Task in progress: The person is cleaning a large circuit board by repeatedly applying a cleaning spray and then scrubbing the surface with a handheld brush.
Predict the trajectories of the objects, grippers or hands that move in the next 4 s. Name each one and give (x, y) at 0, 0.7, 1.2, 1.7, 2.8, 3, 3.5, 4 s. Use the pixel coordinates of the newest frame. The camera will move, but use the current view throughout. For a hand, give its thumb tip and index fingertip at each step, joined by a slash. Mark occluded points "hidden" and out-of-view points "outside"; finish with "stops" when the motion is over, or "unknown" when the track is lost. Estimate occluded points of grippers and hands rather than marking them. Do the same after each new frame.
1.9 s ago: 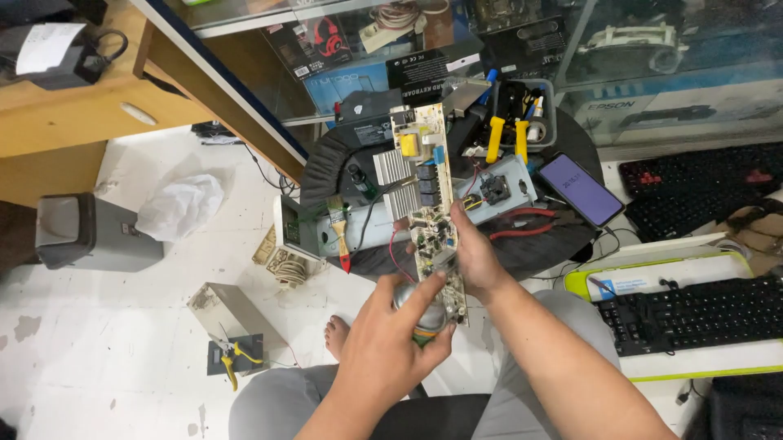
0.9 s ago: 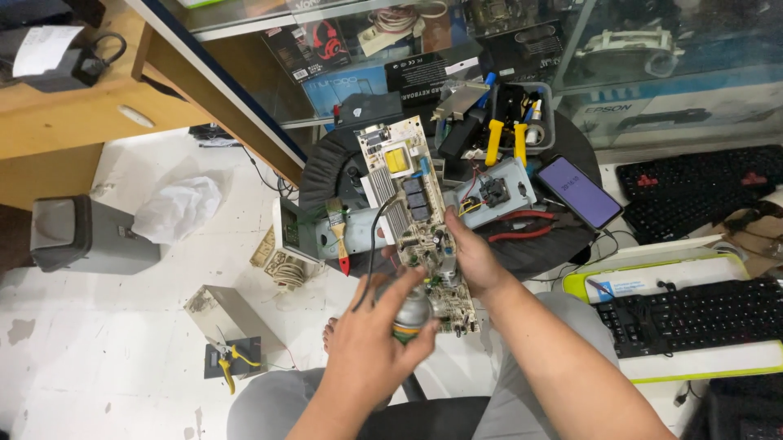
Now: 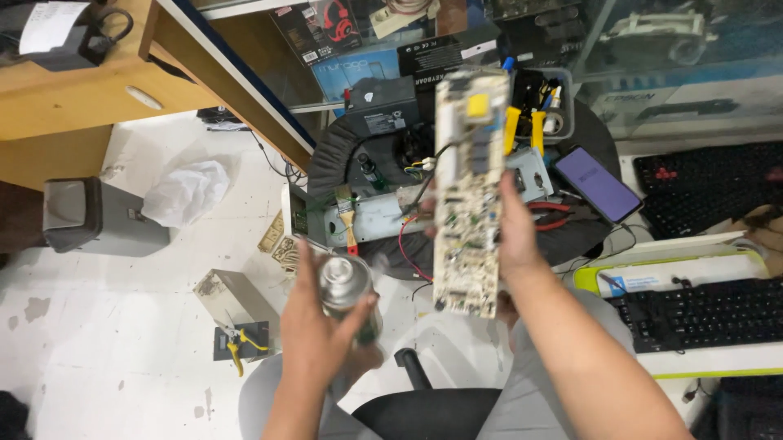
long beige circuit board: (469, 196) (509, 179) (469, 191) (377, 228) (417, 226) (408, 242) (405, 243) (409, 228)
green aerosol spray can: (351, 299) (352, 207) stops
wooden paintbrush with red handle tip: (347, 220) (343, 233) (345, 287) (316, 347) (398, 317) (415, 334) (392, 324) (367, 318)
left hand: (374, 302)/(312, 246) (332, 239)/(325, 236) (350, 324)/(353, 304) (331, 368)/(332, 333) (394, 334)/(400, 307) (402, 353)/(414, 332) (390, 347)/(399, 322) (376, 333)/(383, 318)
right hand: (498, 164)/(443, 156) (546, 144)/(495, 135) (508, 170)/(452, 156) (409, 206)/(355, 205) (453, 208)/(394, 200) (438, 222)/(386, 225) (453, 212)/(382, 223) (454, 202)/(409, 196)

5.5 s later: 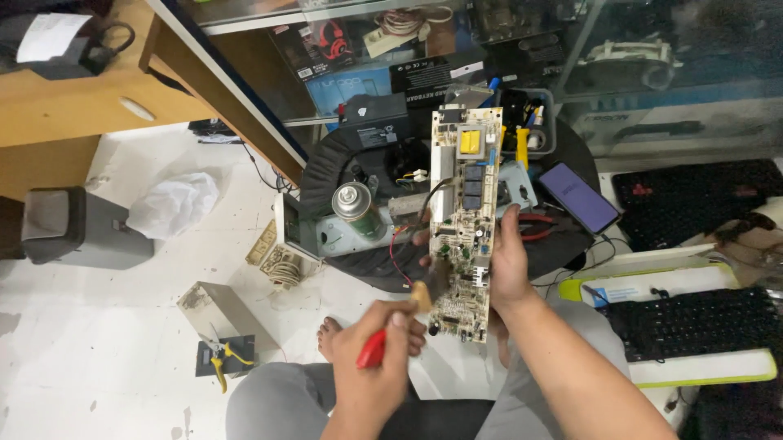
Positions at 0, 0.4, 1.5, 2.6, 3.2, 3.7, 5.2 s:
long beige circuit board: (462, 225) (460, 223) (424, 220) (465, 214) (511, 199) (485, 203) (382, 258)
green aerosol spray can: (358, 210) (358, 210) (358, 210) (358, 210) (358, 210) (352, 200) (340, 330)
wooden paintbrush with red handle tip: (406, 312) (399, 312) (354, 295) (390, 328) (339, 240) hidden hidden
left hand: (402, 317)/(415, 312) (384, 320)/(402, 311) (330, 305)/(351, 290) (385, 334)/(399, 337) (358, 265)/(340, 237) (372, 213)/(332, 185) (384, 331)/(357, 279)
right hand: (519, 204)/(438, 198) (519, 219)/(461, 200) (473, 248)/(423, 217) (520, 207)/(455, 195) (575, 178)/(495, 164) (542, 190)/(493, 178) (416, 236)/(382, 228)

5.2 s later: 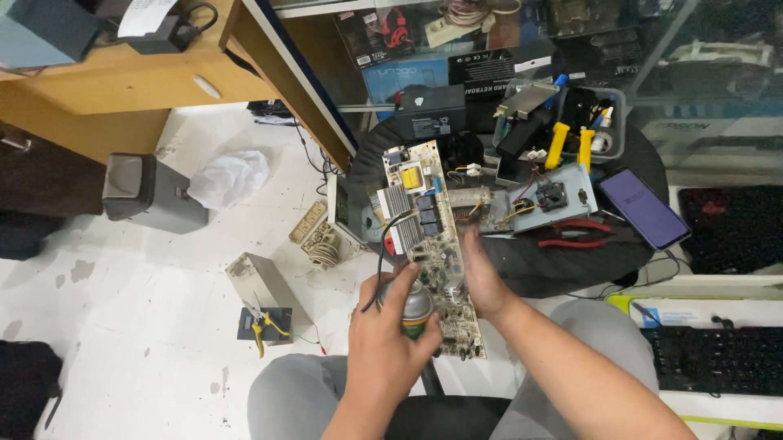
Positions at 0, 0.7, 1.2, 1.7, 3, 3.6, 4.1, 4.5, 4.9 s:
long beige circuit board: (433, 248) (454, 248) (505, 214) (558, 201) (482, 223) (473, 226) (481, 235) (495, 231) (480, 234)
green aerosol spray can: (411, 313) (430, 315) (396, 322) (407, 197) (433, 193) stops
wooden paintbrush with red handle tip: hidden (387, 214) (387, 214) hidden (420, 338) (418, 289) (444, 323) (466, 303) (479, 312)
left hand: (434, 321)/(413, 266) (446, 330)/(432, 273) (419, 328)/(352, 286) (429, 207)/(372, 168) (407, 361)/(411, 335) (408, 294)/(415, 282) (437, 330)/(444, 327) (462, 320)/(466, 299) (480, 341)/(485, 305)
right hand: (473, 230)/(436, 218) (500, 228)/(451, 220) (572, 192)/(499, 176) (629, 187)/(574, 172) (547, 208)/(463, 190) (529, 221)/(487, 192) (535, 224)/(488, 206) (561, 223)/(493, 206) (548, 231)/(457, 221)

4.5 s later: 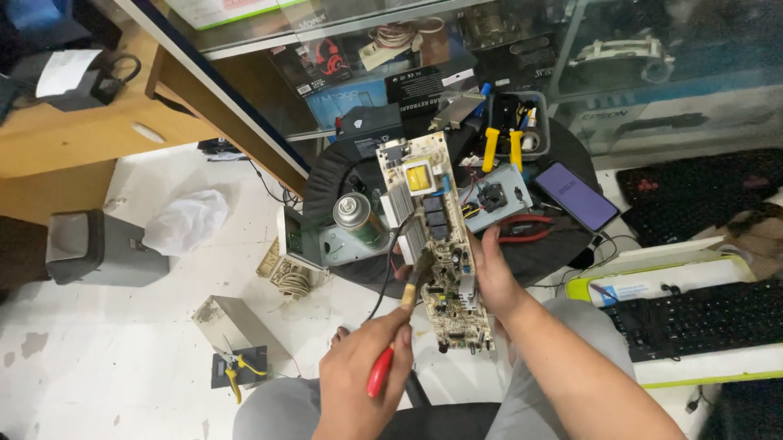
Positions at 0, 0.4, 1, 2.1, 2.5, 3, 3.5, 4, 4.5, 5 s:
long beige circuit board: (437, 242) (417, 248) (403, 251) (426, 241) (434, 240) stops
wooden paintbrush with red handle tip: (401, 318) (414, 324) (394, 317) (407, 348) (405, 336) (405, 327) (395, 318) (418, 322) (421, 316) (428, 326)
left hand: (405, 334)/(407, 313) (425, 352)/(424, 316) (400, 340)/(414, 311) (405, 346)/(417, 346) (398, 333)/(414, 336) (409, 337)/(419, 340) (401, 328)/(405, 316) (424, 336)/(425, 325) (428, 336)/(435, 313) (442, 344)/(440, 308)
right hand: (494, 228)/(434, 219) (475, 238)/(397, 238) (464, 247)/(393, 234) (497, 228)/(411, 214) (504, 224)/(412, 219) (502, 223)/(437, 213) (499, 220)/(428, 216) (505, 228)/(443, 215) (509, 248)/(439, 211) (505, 252)/(428, 214)

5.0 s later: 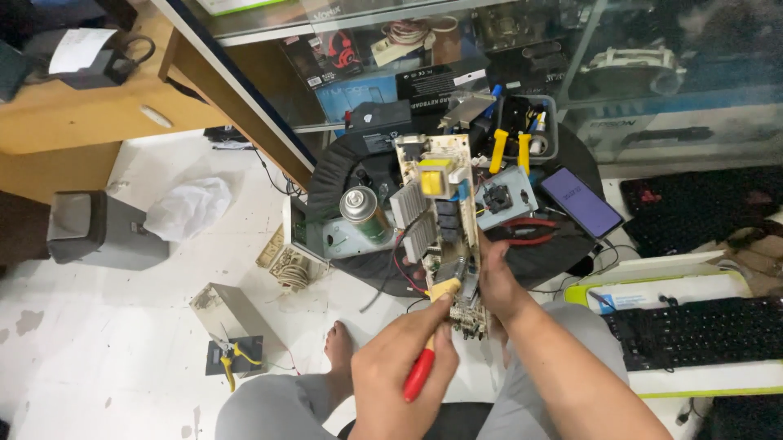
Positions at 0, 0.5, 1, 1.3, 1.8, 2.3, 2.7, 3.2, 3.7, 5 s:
long beige circuit board: (445, 235) (447, 228) (428, 234) (419, 244) (502, 209) (524, 222) (512, 215) (470, 237) (452, 289) (420, 333)
green aerosol spray can: (365, 214) (365, 214) (365, 214) (365, 214) (365, 214) (365, 214) (365, 214) (339, 222) (334, 389) (315, 337)
wooden paintbrush with red handle tip: (436, 318) (428, 313) (372, 318) (330, 334) (329, 334) (350, 251) (344, 258) stops
left hand: (446, 340)/(445, 304) (443, 336)/(445, 298) (405, 347)/(406, 305) (374, 350)/(375, 314) (349, 340)/(346, 336) (371, 267)/(353, 247) (375, 249)/(341, 221) (358, 224)/(295, 199) (361, 386)/(334, 306) (335, 366)/(343, 288)
right hand: (511, 250)/(434, 212) (515, 246)/(425, 207) (490, 212)/(421, 209) (478, 216)/(417, 217) (571, 192)/(485, 168) (601, 203)/(532, 192) (585, 201)/(522, 196) (530, 202)/(451, 200) (514, 247)/(427, 253) (472, 287)/(395, 300)

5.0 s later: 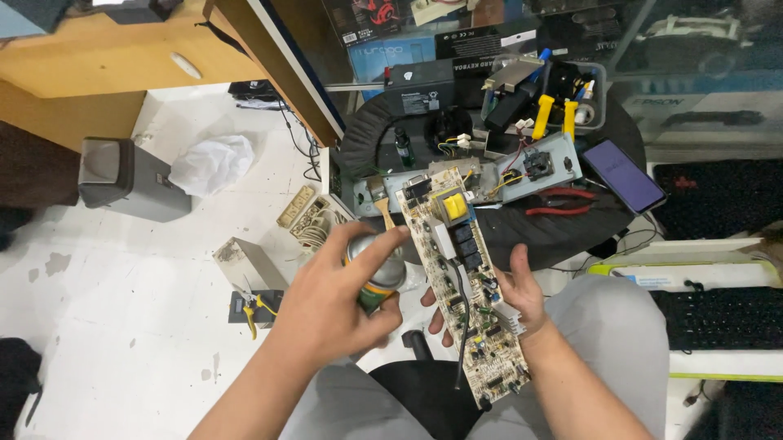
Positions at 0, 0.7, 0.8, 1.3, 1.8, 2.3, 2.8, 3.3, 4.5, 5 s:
long beige circuit board: (465, 287) (465, 283) (472, 276) (594, 236) (550, 253) (505, 268) (483, 303) (473, 314) (470, 313) (452, 320)
green aerosol spray can: (376, 275) (382, 284) (384, 291) (398, 175) (411, 177) stops
wooden paintbrush with red handle tip: (385, 213) (385, 213) (385, 213) (385, 213) (389, 212) (373, 237) (349, 350) (399, 348) (373, 331) (320, 319)
left hand: (388, 308)/(403, 231) (391, 319)/(413, 245) (392, 328)/(417, 261) (414, 184)/(355, 139) (388, 214)/(374, 220) (383, 260)/(375, 235) (349, 351)/(350, 334) (409, 341)/(424, 334) (382, 328)/(383, 303) (325, 315)/(333, 291)
right hand: (523, 245)/(440, 254) (523, 247)/(442, 250) (533, 241)/(448, 241) (678, 236)/(577, 200) (635, 228)/(530, 226) (539, 243)/(520, 214) (505, 251)/(473, 237) (494, 272)/(482, 244) (487, 263)/(476, 240) (454, 279)/(433, 251)

